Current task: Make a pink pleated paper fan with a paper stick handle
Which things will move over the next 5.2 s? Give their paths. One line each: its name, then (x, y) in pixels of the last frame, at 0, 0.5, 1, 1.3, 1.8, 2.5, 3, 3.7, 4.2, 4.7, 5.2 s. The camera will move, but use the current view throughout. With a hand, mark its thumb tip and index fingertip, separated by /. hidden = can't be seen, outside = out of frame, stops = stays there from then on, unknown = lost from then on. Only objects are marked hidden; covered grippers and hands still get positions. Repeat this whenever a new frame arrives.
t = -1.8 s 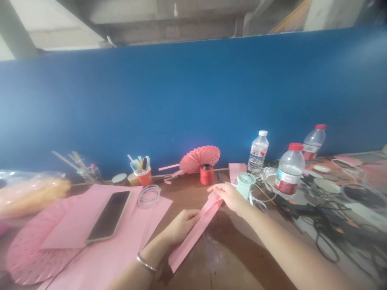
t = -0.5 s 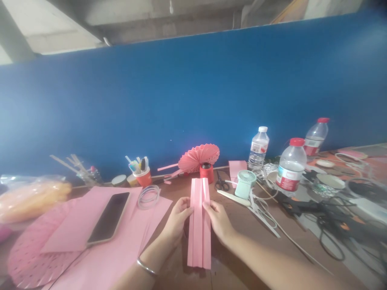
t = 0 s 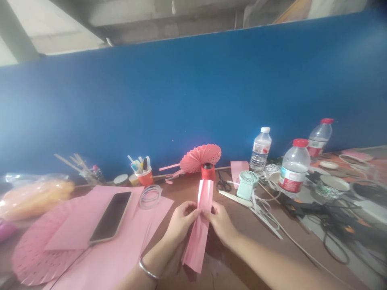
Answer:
creased pink paper sheet: (199, 226) (202, 215) (204, 203) (203, 202) (202, 203) (204, 202) (214, 242) (212, 249) (214, 256) (214, 247) (212, 237)
left hand: (200, 210)/(200, 208) (190, 204)/(191, 204) (181, 197)/(179, 197) (178, 198)/(176, 194) (176, 199)/(172, 195) (170, 195)/(173, 196) (191, 215)/(193, 210) (202, 230)/(198, 229) (197, 227)/(199, 232) (186, 225)/(192, 229) (182, 218)/(190, 218)
right hand: (201, 208)/(197, 206) (207, 199)/(203, 199) (217, 189)/(215, 188) (221, 185)/(221, 190) (221, 186)/(223, 192) (217, 189)/(219, 197) (218, 213)/(218, 217) (213, 226)/(216, 229) (215, 223)/(212, 227) (225, 214)/(225, 222) (227, 207)/(219, 209)

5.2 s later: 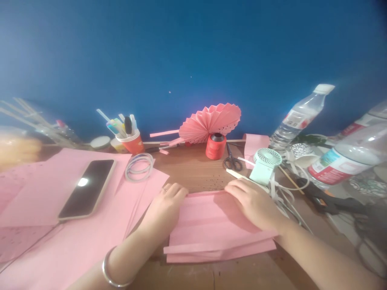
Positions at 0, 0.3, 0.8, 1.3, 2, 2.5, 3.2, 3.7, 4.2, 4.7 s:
creased pink paper sheet: (213, 226) (213, 235) (211, 235) (210, 237) (212, 243) (211, 231) (199, 192) (202, 193) stops
left hand: (176, 200)/(186, 200) (191, 208)/(195, 205) (192, 206)/(196, 204) (191, 206)/(196, 206) (192, 208)/(195, 206) (199, 219)/(202, 205) (205, 229)/(210, 201) (202, 219)/(200, 217) (196, 216)/(197, 221) (198, 218)/(198, 218)
right hand: (236, 193)/(224, 193) (223, 205)/(217, 200) (221, 204)/(217, 203) (221, 203)/(218, 204) (224, 204)/(219, 204) (224, 202)/(219, 199) (216, 229)/(207, 206) (218, 217)/(213, 214) (224, 209)/(219, 214) (221, 215)/(214, 208)

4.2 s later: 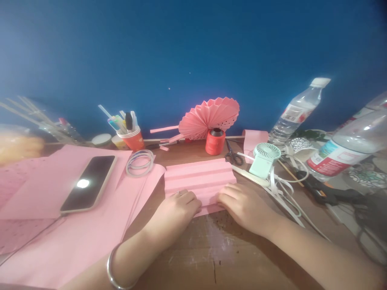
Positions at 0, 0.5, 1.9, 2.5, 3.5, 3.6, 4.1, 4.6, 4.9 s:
left hand: (196, 208)/(196, 213) (197, 209)/(198, 210) (185, 217)/(185, 223) (188, 214)/(190, 218) (190, 215)/(197, 213) (188, 216)/(195, 216) (164, 230)/(171, 216) (175, 230)/(193, 212) (168, 230)/(183, 218)
right hand: (223, 201)/(218, 206) (220, 206)/(213, 200) (226, 212)/(227, 214) (221, 203)/(217, 206) (218, 206)/(211, 208) (216, 209)/(208, 209) (216, 210)/(208, 211) (228, 208)/(233, 209) (238, 206)/(243, 203)

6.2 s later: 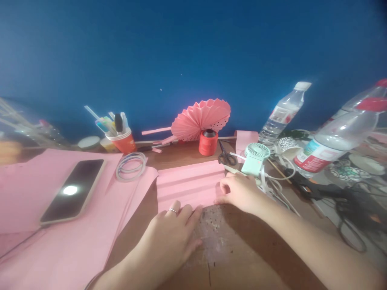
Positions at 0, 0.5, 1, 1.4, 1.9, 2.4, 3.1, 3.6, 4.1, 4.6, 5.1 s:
creased pink paper sheet: (192, 186) (195, 186) (194, 187) (194, 187) (192, 183) (192, 184) (213, 246) (211, 248) stops
left hand: (198, 237)/(202, 207) (199, 239)/(204, 210) (182, 237)/(182, 214) (169, 230)/(167, 229) (180, 218)/(181, 217) (178, 207)/(180, 212) (179, 209)/(179, 217) (181, 218)/(182, 222) (175, 221)/(183, 223) (148, 241)/(157, 240) (195, 270)/(199, 214)
right hand: (214, 198)/(227, 196) (234, 186)/(232, 186) (211, 268)/(210, 197) (213, 239)/(228, 195) (214, 216)/(231, 207) (210, 204)/(206, 207) (219, 201)/(218, 208) (214, 205)/(213, 213) (211, 212)/(205, 216) (210, 212)/(208, 216) (213, 212)/(212, 217)

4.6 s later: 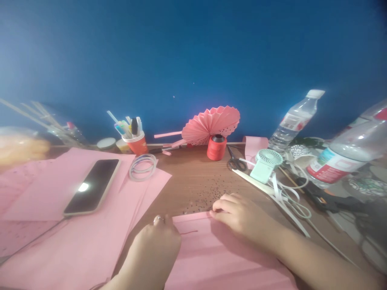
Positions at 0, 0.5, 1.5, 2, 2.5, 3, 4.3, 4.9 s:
creased pink paper sheet: (218, 255) (219, 252) (221, 255) (221, 260) (222, 261) (218, 255) (219, 259) (210, 246)
left hand: (158, 238)/(167, 238) (203, 272)/(208, 217) (198, 264)/(204, 218) (187, 253)/(191, 238) (187, 252)/(186, 249) (189, 226)/(190, 229) (193, 224)/(196, 230) (186, 209)/(184, 215)
right hand: (219, 215)/(216, 219) (221, 215)/(221, 221) (214, 242)/(201, 200) (213, 251)/(201, 202) (214, 252)/(202, 202) (213, 221)/(209, 223) (213, 223)/(219, 226) (230, 199)/(230, 208)

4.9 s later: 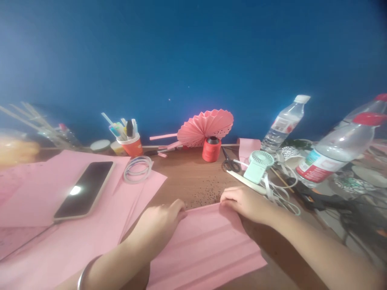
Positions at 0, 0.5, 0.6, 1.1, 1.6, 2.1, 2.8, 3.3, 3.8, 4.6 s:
creased pink paper sheet: (204, 246) (213, 236) (215, 234) (206, 241) (209, 247) (209, 249) (210, 250) (212, 253) stops
left hand: (181, 211)/(179, 217) (176, 206)/(177, 215) (173, 204)/(174, 213) (182, 210)/(184, 213) (181, 217)/(188, 222) (178, 225)/(189, 227) (183, 220)/(188, 224) (185, 228)/(199, 217) (184, 228)/(199, 214) (186, 229)/(204, 215)
right hand: (224, 200)/(224, 209) (236, 191)/(237, 200) (237, 190)/(238, 199) (223, 201)/(227, 207) (214, 208)/(211, 210) (215, 217)/(208, 215) (213, 214)/(212, 219) (213, 212)/(212, 218) (214, 213)/(212, 214) (233, 205)/(238, 206)

